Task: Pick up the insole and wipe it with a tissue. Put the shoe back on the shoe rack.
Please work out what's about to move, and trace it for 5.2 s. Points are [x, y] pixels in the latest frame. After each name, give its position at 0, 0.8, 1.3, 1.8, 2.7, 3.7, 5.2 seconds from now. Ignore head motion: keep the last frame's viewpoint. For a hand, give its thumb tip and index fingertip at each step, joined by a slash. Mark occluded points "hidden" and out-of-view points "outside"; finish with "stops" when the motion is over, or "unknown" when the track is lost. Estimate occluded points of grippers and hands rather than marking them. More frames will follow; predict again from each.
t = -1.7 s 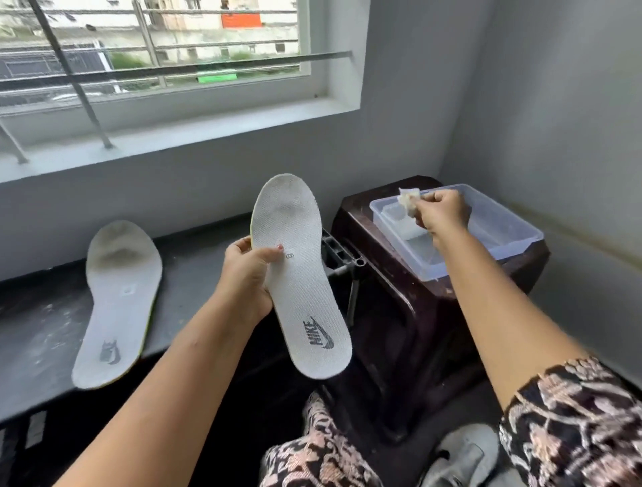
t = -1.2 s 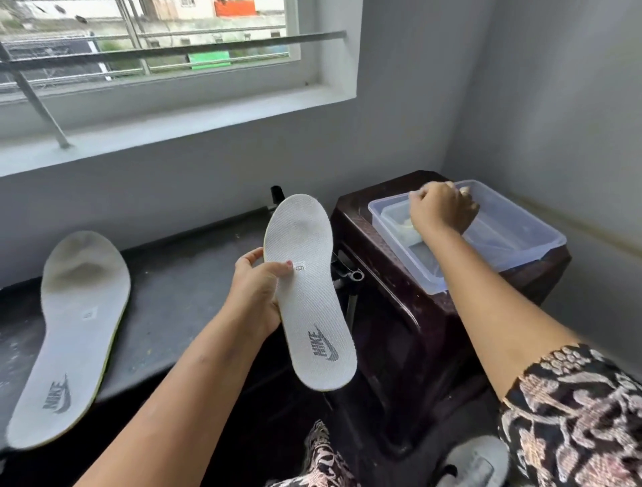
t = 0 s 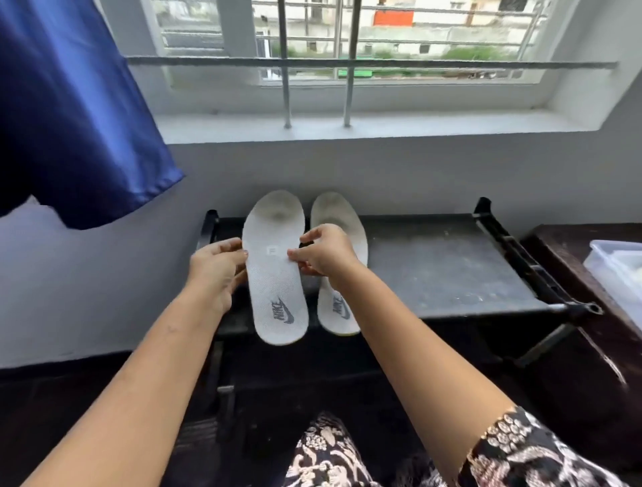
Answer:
left hand: [250, 254]/[244, 240] [297, 219]/[291, 197] outside outside outside outside unknown
right hand: [287, 255]/[299, 244] [347, 230]/[356, 235] outside outside outside outside unknown

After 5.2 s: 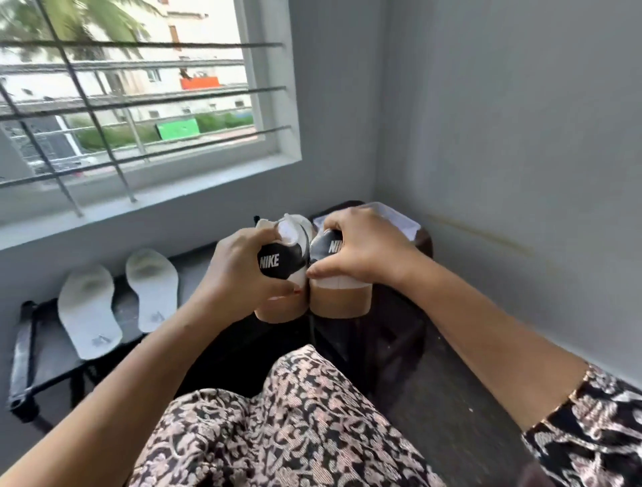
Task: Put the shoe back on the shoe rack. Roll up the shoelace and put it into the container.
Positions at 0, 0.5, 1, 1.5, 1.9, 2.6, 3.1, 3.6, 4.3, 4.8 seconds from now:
white Nike sneaker: [284, 263] [183, 252] [189, 252] [198, 250] [196, 249] [208, 254] [208, 254] [205, 249] [217, 256] [217, 256]
white Nike sneaker: [339, 266] [248, 229] [244, 240] [248, 239] [249, 233] stops
left hand: [301, 290]/[285, 247] [215, 279]/[198, 262] [220, 279]/[204, 267] [231, 278]/[214, 267] [229, 273]/[220, 258] [239, 275]/[234, 259] [231, 283]/[234, 263] [224, 279]/[229, 261] outside outside
right hand: [305, 272]/[326, 249] [241, 262]/[255, 245] [256, 280]/[257, 252] [249, 260]/[258, 244] [214, 258]/[224, 258] [232, 247]/[235, 243] [228, 237]/[226, 236] [225, 234]/[223, 231] [205, 433]/[206, 437] outside

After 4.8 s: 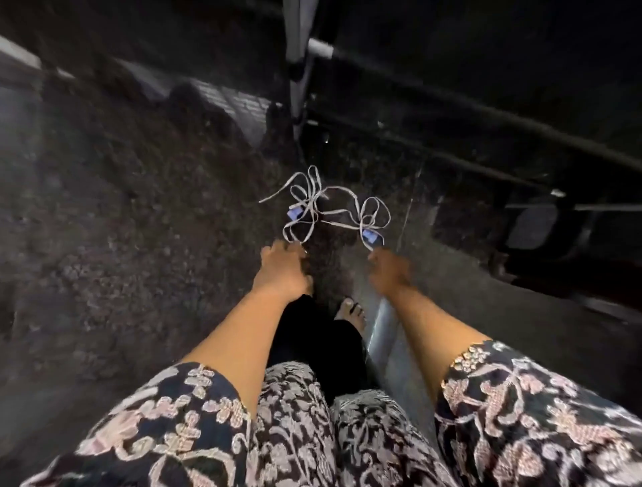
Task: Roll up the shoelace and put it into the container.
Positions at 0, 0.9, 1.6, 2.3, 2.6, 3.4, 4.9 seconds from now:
small blue smiley stamp: [295, 213] [295, 213] [296, 214] [309, 204] [494, 160] hidden outside
small blue smiley stamp: [370, 236] [358, 240] [337, 214] [379, 197] [640, 140] hidden outside
left hand: [312, 275]/[303, 254] [294, 239]/[292, 226] [292, 217]/[291, 197] [303, 188]/[311, 181] [486, 126]/[509, 127] unknown
right hand: [373, 267]/[367, 249] [354, 244]/[359, 250] [326, 222]/[328, 218] [384, 162]/[360, 187] outside/[623, 83] unknown

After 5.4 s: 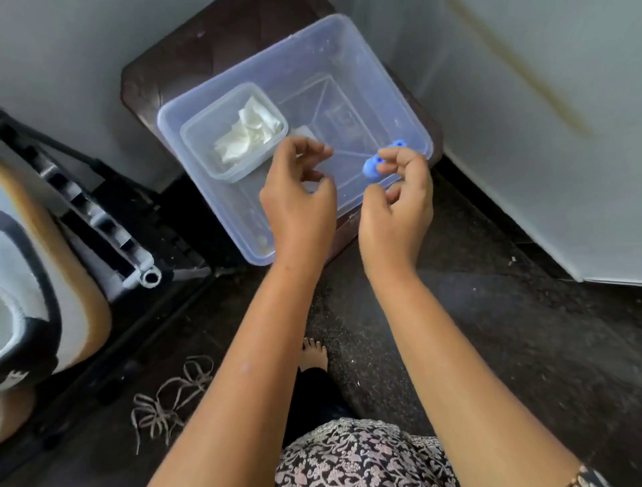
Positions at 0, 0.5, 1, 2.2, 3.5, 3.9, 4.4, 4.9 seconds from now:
white shoelace: [191, 380] [191, 380] [191, 380] [188, 385] outside outside outside outside
left hand: [322, 185]/[321, 155] [180, 415]/[153, 414] outside [167, 464]/[168, 457] outside outside outside outside
right hand: [377, 195]/[376, 158] [140, 381]/[127, 381] outside [199, 408]/[205, 390] outside outside outside outside

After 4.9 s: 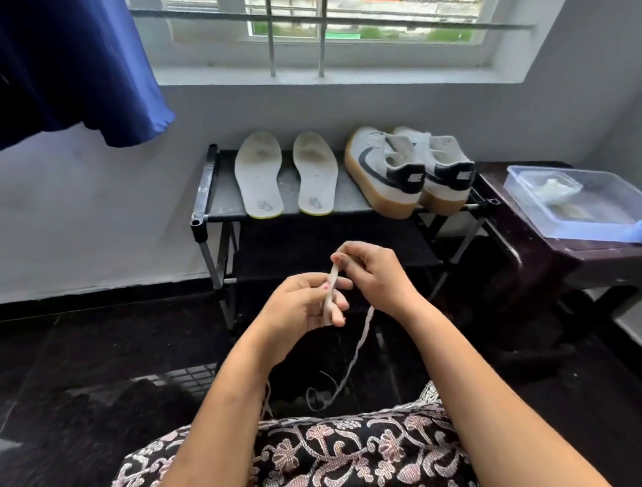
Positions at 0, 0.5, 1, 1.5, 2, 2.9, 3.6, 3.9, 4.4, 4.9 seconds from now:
white shoelace: [334, 281] [301, 276] [292, 268] [315, 275] [323, 287] [316, 269] [327, 282] [280, 271] [313, 275] [326, 294]
left hand: [330, 285]/[354, 286] [294, 265]/[309, 255] [281, 257]/[302, 239] [310, 259]/[337, 257] [319, 266]/[337, 276] [326, 275]/[328, 270] [315, 246]/[325, 275] [274, 248]/[291, 256] [306, 247]/[329, 264] [328, 264]/[341, 291]
right hand: [335, 255]/[336, 271] [307, 280]/[309, 296] [306, 284]/[312, 303] [318, 253]/[316, 268] [331, 251]/[334, 273] [329, 275]/[330, 296] [320, 260]/[314, 269] [292, 302]/[295, 318] [326, 260]/[323, 273] [327, 258]/[327, 271]

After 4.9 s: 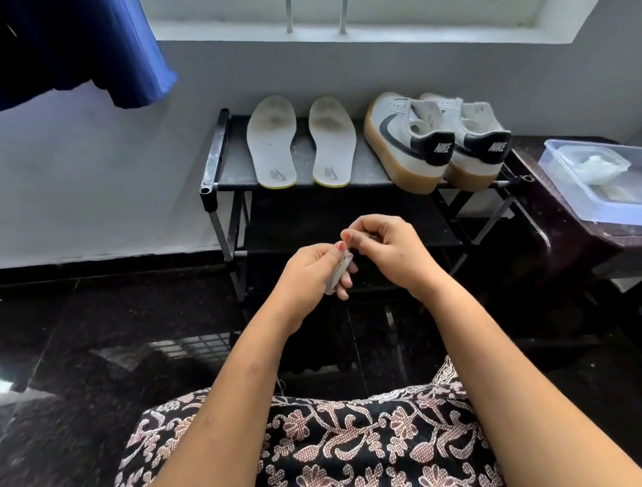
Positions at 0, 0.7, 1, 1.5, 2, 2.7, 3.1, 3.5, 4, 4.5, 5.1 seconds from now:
white shoelace: [339, 270] [318, 248] [328, 283] [325, 277] [327, 272] [330, 266] [331, 253] [330, 252] [336, 259] [327, 256] [327, 252]
left hand: [343, 238]/[356, 268] [312, 231]/[331, 246] [315, 225]/[353, 263] [327, 236]/[339, 265] [332, 231]/[338, 264] [325, 247]/[323, 264] [321, 240]/[325, 250] [322, 240]/[326, 251] [329, 246]/[334, 260] [319, 242]/[324, 251] [320, 240]/[324, 247]
right hand: [343, 232]/[342, 246] [320, 272]/[314, 274] [321, 258]/[321, 259] [318, 257]/[307, 259] [321, 261]/[314, 273] [326, 259]/[313, 258] [327, 249]/[317, 259] [323, 258]/[314, 253] [346, 231]/[330, 248] [337, 228]/[321, 250] [332, 257]/[325, 246]

